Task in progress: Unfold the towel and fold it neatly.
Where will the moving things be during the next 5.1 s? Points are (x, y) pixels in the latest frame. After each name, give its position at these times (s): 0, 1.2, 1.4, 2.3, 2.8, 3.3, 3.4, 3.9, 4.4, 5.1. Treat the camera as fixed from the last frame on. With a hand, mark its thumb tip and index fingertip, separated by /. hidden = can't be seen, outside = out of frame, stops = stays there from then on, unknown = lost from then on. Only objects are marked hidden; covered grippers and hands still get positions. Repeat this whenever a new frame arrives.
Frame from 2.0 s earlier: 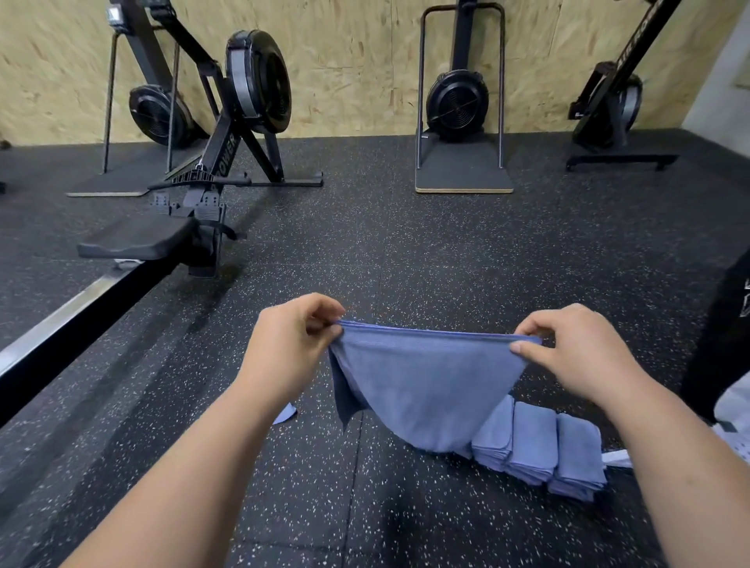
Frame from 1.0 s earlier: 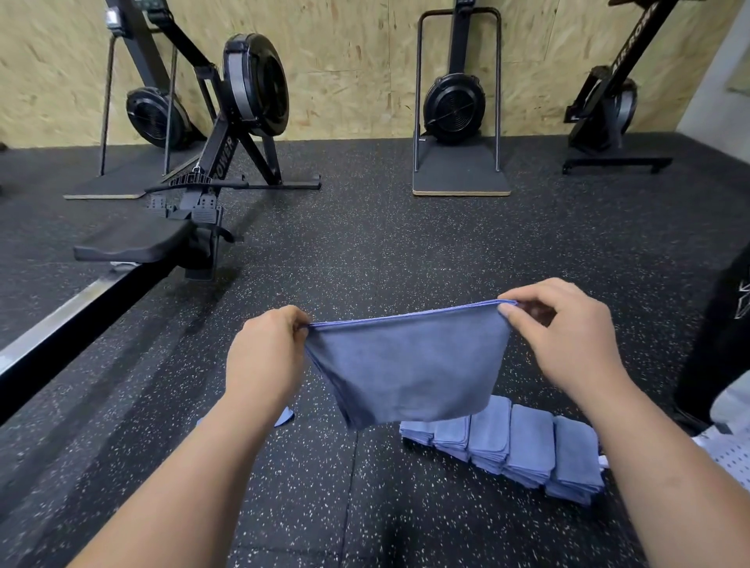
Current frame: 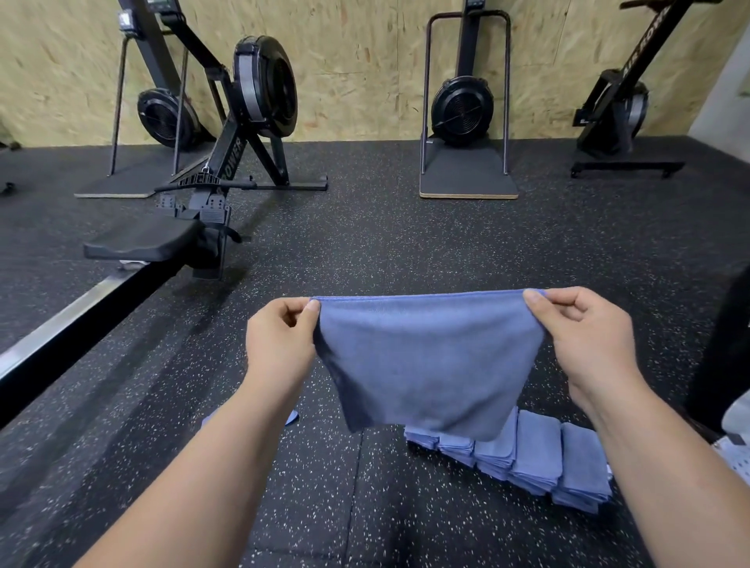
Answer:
blue microfiber towel: (429, 361) (421, 422) (419, 427) (441, 390) (417, 383) (416, 387) (415, 389) (423, 434) (418, 378) (405, 346)
left hand: (314, 302)/(317, 307) (413, 354)/(415, 356) (408, 354)/(421, 359) (393, 367)/(395, 352) (379, 343)/(374, 338) (367, 331)/(373, 315) (363, 332)/(372, 331) (414, 354)/(412, 354) (375, 311)/(380, 308) (299, 295)/(299, 293)
right hand: (531, 291)/(538, 295) (426, 354)/(427, 349) (422, 360)/(419, 348) (461, 331)/(461, 318) (474, 341)/(472, 340) (466, 343)/(467, 339) (459, 342)/(461, 339) (427, 398)/(425, 365) (442, 407)/(456, 404) (480, 349)/(496, 354)

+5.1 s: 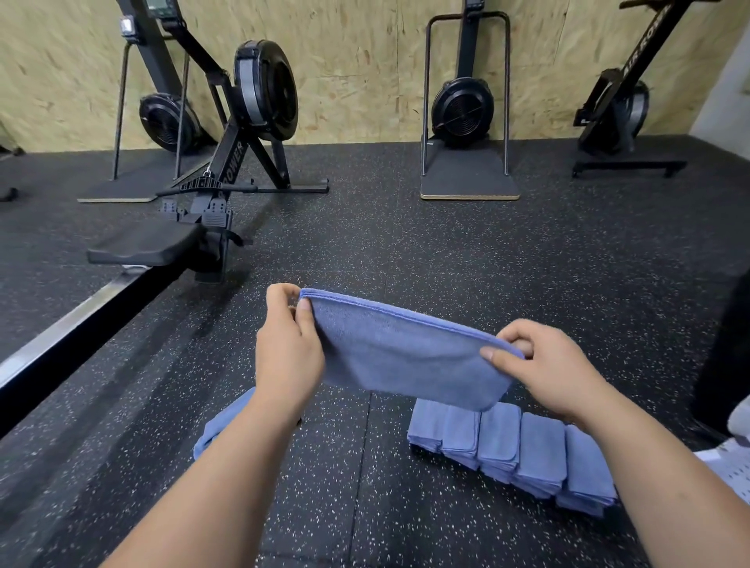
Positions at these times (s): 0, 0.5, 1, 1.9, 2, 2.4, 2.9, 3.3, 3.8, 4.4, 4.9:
blue microfiber towel: (407, 350) (427, 353) (436, 344) (441, 347) (439, 344) (436, 331) (434, 363) (433, 331) (457, 339) (467, 390) (453, 421)
left hand: (300, 299)/(300, 297) (307, 303)/(304, 301) (327, 317)/(310, 289) (353, 342)/(356, 336) (348, 334)/(347, 333) (335, 303)/(340, 318) (377, 331)/(371, 343) (423, 349)/(422, 334) (431, 345)/(423, 339) (445, 352)/(446, 385) (440, 404)/(432, 428)
right hand: (482, 352)/(498, 357) (516, 302)/(520, 319) (533, 313)/(538, 280) (525, 342)/(516, 319) (522, 332)/(518, 324) (528, 303)/(531, 302) (494, 326)/(506, 323) (445, 353)/(445, 327) (485, 314)/(485, 311) (478, 361)/(472, 354) (460, 433)/(471, 398)

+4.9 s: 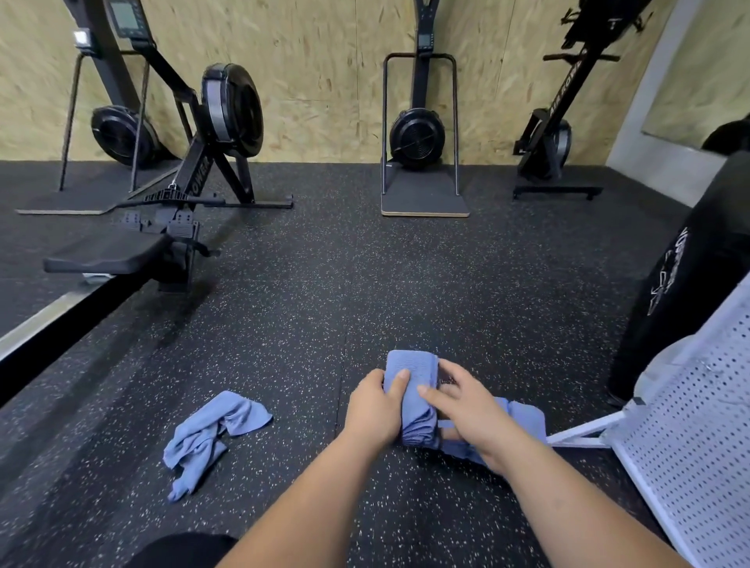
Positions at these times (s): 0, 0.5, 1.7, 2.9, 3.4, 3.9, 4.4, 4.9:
blue microfiber towel: (414, 389) (399, 400) (397, 395) (391, 403) stops
blue microfiber towel: (210, 436) (210, 436) (210, 436) (210, 436) (210, 436) (229, 426) (262, 425) (345, 454)
left hand: (403, 369)/(397, 391) (395, 424)/(396, 395) (395, 408)/(395, 387) (274, 448)/(262, 432) (221, 482)/(205, 460) (210, 448)/(214, 444) (251, 377)/(250, 370) (299, 359)/(294, 343)
right hand: (419, 388)/(427, 363) (411, 419)/(418, 388) (402, 407)/(406, 384) (315, 427)/(315, 399) (280, 456)/(279, 429) (277, 437)/(280, 415) (279, 423)/(276, 391) (356, 383)/(362, 396)

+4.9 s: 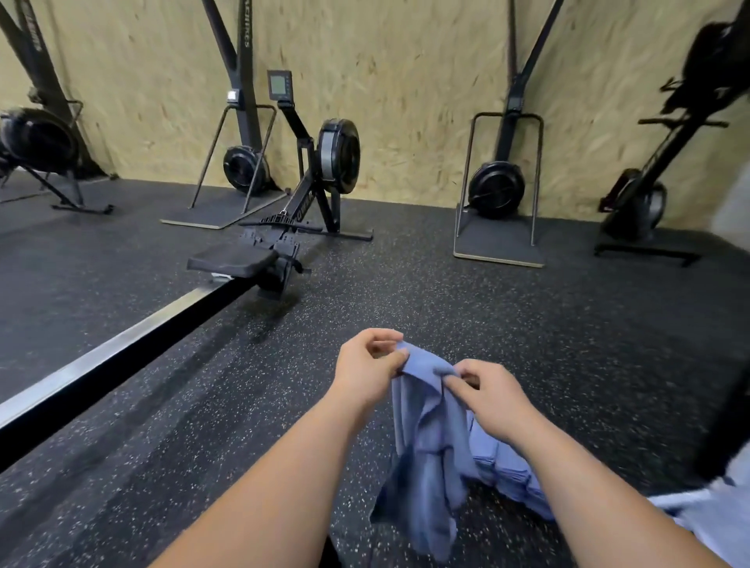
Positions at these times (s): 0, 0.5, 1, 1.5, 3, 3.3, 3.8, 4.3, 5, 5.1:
blue microfiber towel: (424, 445) (494, 455) (459, 393) (471, 406) (480, 424) (474, 416) (483, 423) (475, 403) (503, 415) (499, 423)
left hand: (404, 353)/(402, 340) (488, 386)/(484, 364) (456, 334)/(450, 348) (449, 327)/(443, 338) (478, 351)/(481, 346) (468, 350)/(466, 347) (487, 353)/(479, 350) (445, 320)/(444, 327) (490, 357)/(498, 348) (492, 356)/(494, 357)
right hand: (445, 382)/(450, 393) (493, 362)/(491, 379) (498, 379)/(488, 354) (492, 347)/(493, 344) (499, 360)/(495, 352) (498, 348)/(501, 358) (488, 354)/(493, 363) (501, 356)/(505, 362) (494, 351)/(496, 356) (492, 352)/(493, 357)

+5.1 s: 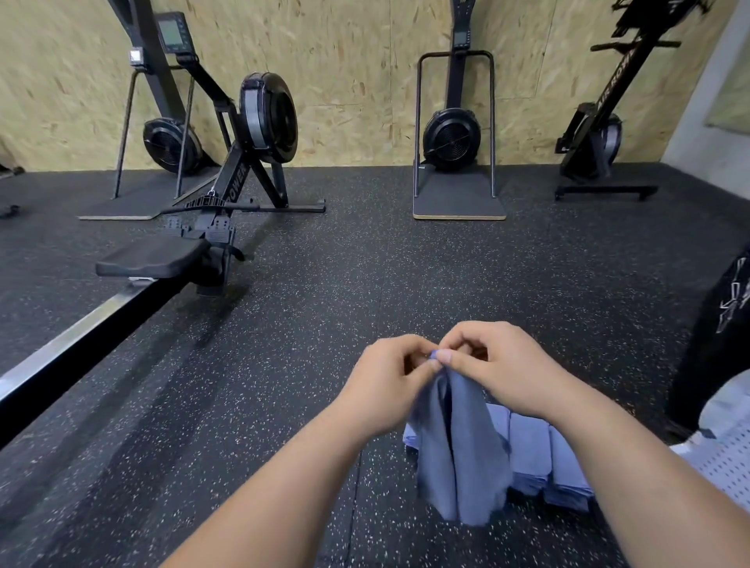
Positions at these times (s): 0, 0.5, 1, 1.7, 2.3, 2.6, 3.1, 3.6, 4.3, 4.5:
blue microfiber towel: (458, 439) (426, 407) (443, 437) (432, 382) (429, 378) (442, 395) (424, 428) (438, 422) (424, 426) (437, 421)
left hand: (441, 360)/(443, 361) (362, 329)/(366, 322) (406, 344)/(407, 351) (357, 326)/(363, 331) (346, 320)/(351, 325) (371, 323)/(370, 320) (419, 347)/(423, 332) (444, 355)/(436, 334) (428, 352)/(432, 351) (411, 341)/(414, 344)
right hand: (439, 358)/(441, 364) (471, 344)/(474, 345) (444, 360)/(449, 362) (473, 352)/(466, 342) (485, 319)/(498, 325) (488, 323)/(475, 312) (451, 357)/(447, 357) (442, 354)/(456, 365) (436, 361)/(444, 371) (439, 371)/(441, 362)

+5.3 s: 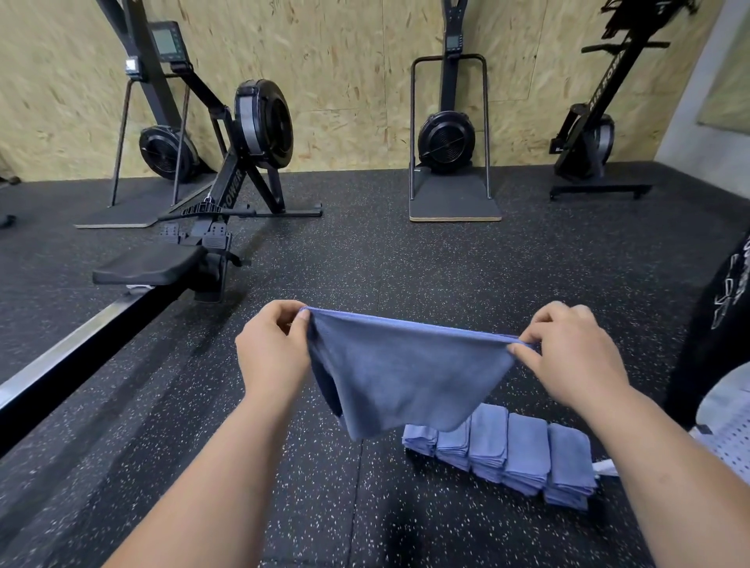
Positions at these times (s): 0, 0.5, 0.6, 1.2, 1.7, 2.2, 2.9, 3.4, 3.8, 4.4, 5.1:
blue microfiber towel: (404, 369) (421, 367) (426, 365) (449, 363) (441, 399) (436, 415) (437, 432) (443, 393) (448, 399) (430, 376) (419, 377)
left hand: (302, 313)/(306, 314) (309, 320)/(313, 321) (309, 320)/(312, 322) (322, 313)/(330, 318) (352, 327)/(350, 340) (421, 346)/(422, 351) (415, 342)/(433, 351) (407, 364)/(415, 340) (409, 360)/(404, 357) (399, 350)/(386, 349) (369, 320)/(371, 310)
right hand: (511, 344)/(522, 350) (538, 313)/(532, 306) (540, 313)/(535, 295) (563, 289)/(558, 292) (521, 319)/(522, 327) (437, 337)/(436, 338) (428, 349)/(426, 341) (462, 327)/(458, 320) (466, 326)/(461, 317) (495, 335)/(486, 338) (475, 327)/(469, 330)

